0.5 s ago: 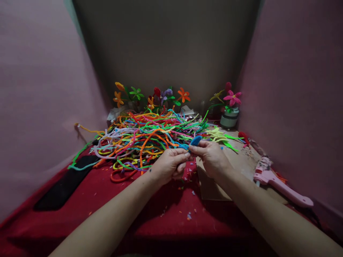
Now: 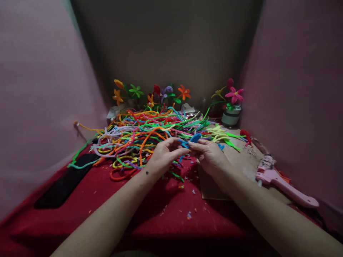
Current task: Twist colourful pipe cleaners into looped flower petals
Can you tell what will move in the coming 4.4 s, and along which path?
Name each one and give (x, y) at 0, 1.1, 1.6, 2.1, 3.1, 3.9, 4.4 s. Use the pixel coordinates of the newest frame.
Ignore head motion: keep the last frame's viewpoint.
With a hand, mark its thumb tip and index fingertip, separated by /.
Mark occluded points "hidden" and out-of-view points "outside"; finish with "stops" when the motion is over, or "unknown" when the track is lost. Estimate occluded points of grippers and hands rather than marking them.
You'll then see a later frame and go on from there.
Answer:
blue pipe cleaner petal: (194, 139) (194, 144) (192, 147) (194, 142) (194, 146) stops
left hand: (188, 150)/(185, 145) (185, 151)/(189, 152) (188, 157)/(185, 162) (180, 146)/(182, 145) (187, 159)/(187, 161) (184, 157)/(182, 171) (181, 157)/(187, 151)
right hand: (189, 143)/(194, 145) (189, 152)/(193, 153) (187, 152)/(187, 155) (191, 147)/(192, 147) (189, 152)/(193, 154) (191, 150)/(191, 155) (192, 148)/(190, 150)

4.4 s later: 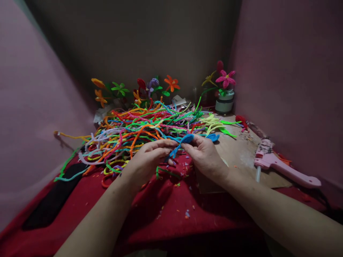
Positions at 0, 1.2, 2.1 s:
blue pipe cleaner petal: (186, 140) (183, 118) hidden
left hand: (171, 155)/(178, 147) (184, 128)/(180, 135) (262, 227)/(250, 202)
right hand: (183, 144)/(181, 146) (177, 149)/(183, 162) (243, 78)/(235, 105)

